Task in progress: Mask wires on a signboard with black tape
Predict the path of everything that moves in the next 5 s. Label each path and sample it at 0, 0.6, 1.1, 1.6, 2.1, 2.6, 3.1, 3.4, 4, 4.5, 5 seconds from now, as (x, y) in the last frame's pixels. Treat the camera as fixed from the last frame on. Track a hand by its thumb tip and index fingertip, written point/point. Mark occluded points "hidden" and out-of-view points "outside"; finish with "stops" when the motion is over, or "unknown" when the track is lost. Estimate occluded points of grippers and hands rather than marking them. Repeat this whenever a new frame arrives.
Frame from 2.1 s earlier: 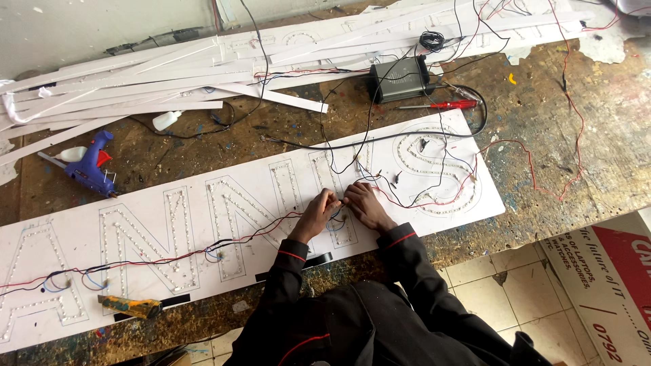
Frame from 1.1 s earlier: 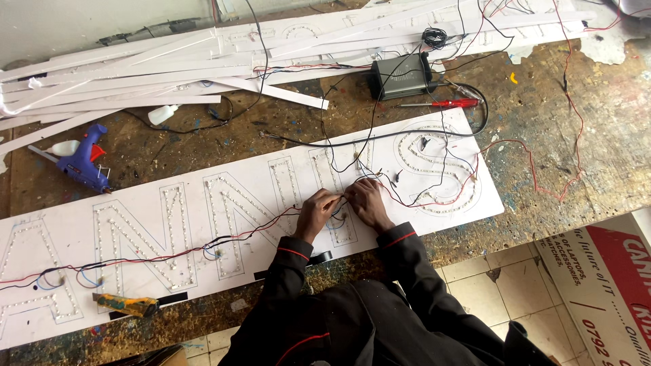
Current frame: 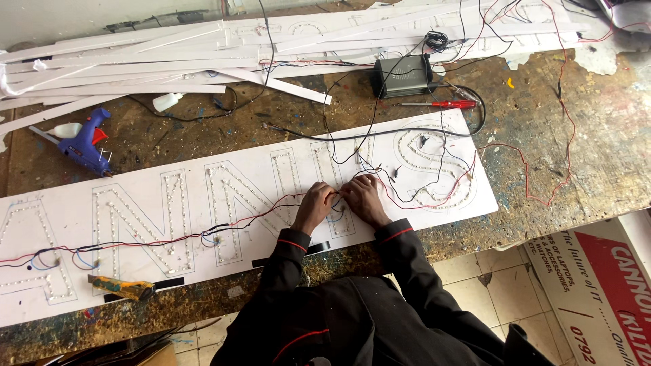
yellow and black utility knife: (122, 288) (122, 288) (122, 288) (122, 288) (122, 288) (97, 284) (91, 285) stops
left hand: (334, 192)/(336, 194) (313, 207)/(317, 195) (301, 238)/(305, 225) (249, 258)/(251, 250) (201, 276)/(205, 269) (141, 302)/(139, 299) (164, 284)/(169, 282) (159, 283)/(167, 282) (159, 281)/(163, 284) stops
right hand: (338, 193)/(342, 191) (334, 196)/(333, 195) (309, 223)/(295, 220) (240, 253)/(227, 251) (184, 277)/(173, 271) (171, 289)/(162, 287) (175, 284)/(165, 284) stops

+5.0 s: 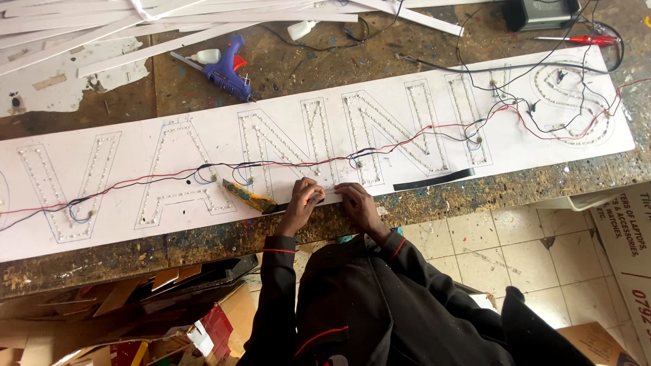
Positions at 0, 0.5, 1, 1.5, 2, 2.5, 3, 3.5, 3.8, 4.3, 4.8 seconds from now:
short piece of black tape: (318, 199) (299, 200) (339, 192) (373, 182) (444, 158) (480, 150) (489, 146) (497, 122) stops
left hand: (324, 194)/(323, 197) (301, 188)/(304, 193) (328, 184)/(332, 184) (373, 168)/(373, 169) (445, 152)/(441, 140) (493, 143)/(488, 146) (506, 134)/(497, 136) (504, 123)/(497, 123) (488, 133)/(481, 120) (486, 131)/(487, 128) (499, 121)/(494, 121)
right hand: (343, 195)/(335, 194) (344, 195)/(335, 194) (355, 185)/(349, 183) (382, 182)/(381, 185) (462, 156)/(456, 163) (512, 146)/(505, 148) (514, 134)/(507, 137) (509, 119)/(506, 124) (516, 114)/(503, 117) (514, 115)/(502, 114) (518, 114)/(505, 109)

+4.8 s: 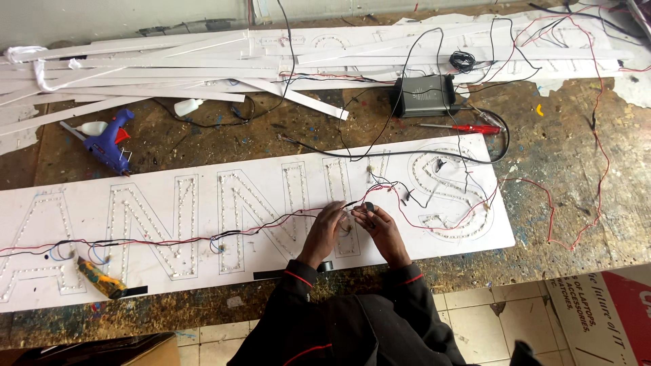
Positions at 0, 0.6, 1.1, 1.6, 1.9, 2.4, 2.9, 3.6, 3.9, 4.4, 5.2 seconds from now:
short piece of black tape: (369, 206) (363, 208) (350, 211) (348, 210) (347, 209) (348, 212) (350, 219) (349, 219) (346, 211) (349, 209) (351, 216)
right hand: (368, 211)/(360, 203) (366, 213)/(364, 213) (349, 217)/(349, 217) (349, 216)/(347, 213) (349, 217)/(346, 213) (348, 218)/(344, 215) (350, 215)/(350, 223) (350, 220)/(347, 210) (348, 222)/(349, 217) (348, 213)/(347, 209) (350, 204)/(351, 198)

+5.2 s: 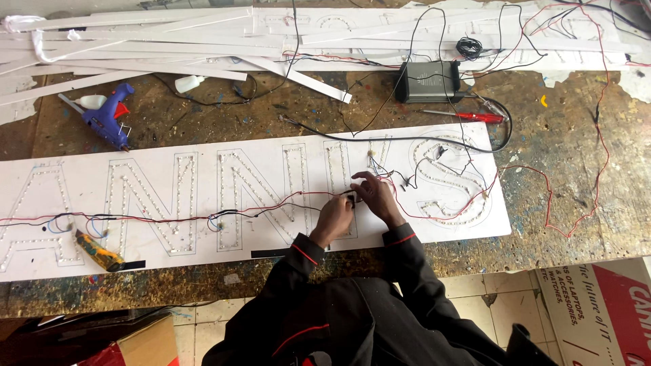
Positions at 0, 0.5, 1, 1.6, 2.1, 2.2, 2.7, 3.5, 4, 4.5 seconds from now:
right hand: (351, 185)/(352, 179) (351, 206)/(351, 200) (356, 196)/(356, 195) (354, 190)/(354, 187) (351, 185)/(353, 182) (352, 186)/(354, 177) (355, 204)/(350, 199) (350, 197)/(354, 197) (350, 195)/(353, 193) (353, 202)/(355, 196)

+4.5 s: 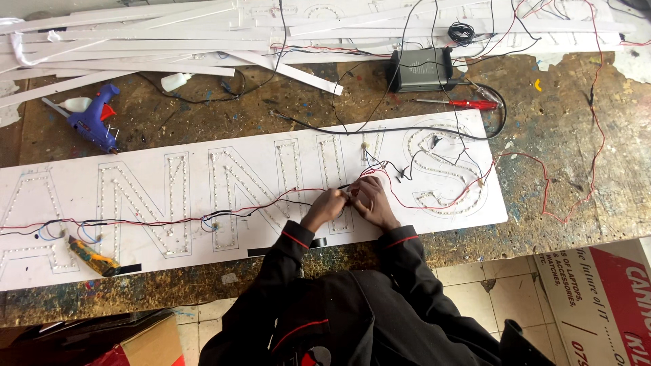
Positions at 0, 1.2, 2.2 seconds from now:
left hand: (346, 198)/(347, 203) (343, 199)/(349, 189) (347, 193)/(351, 192)

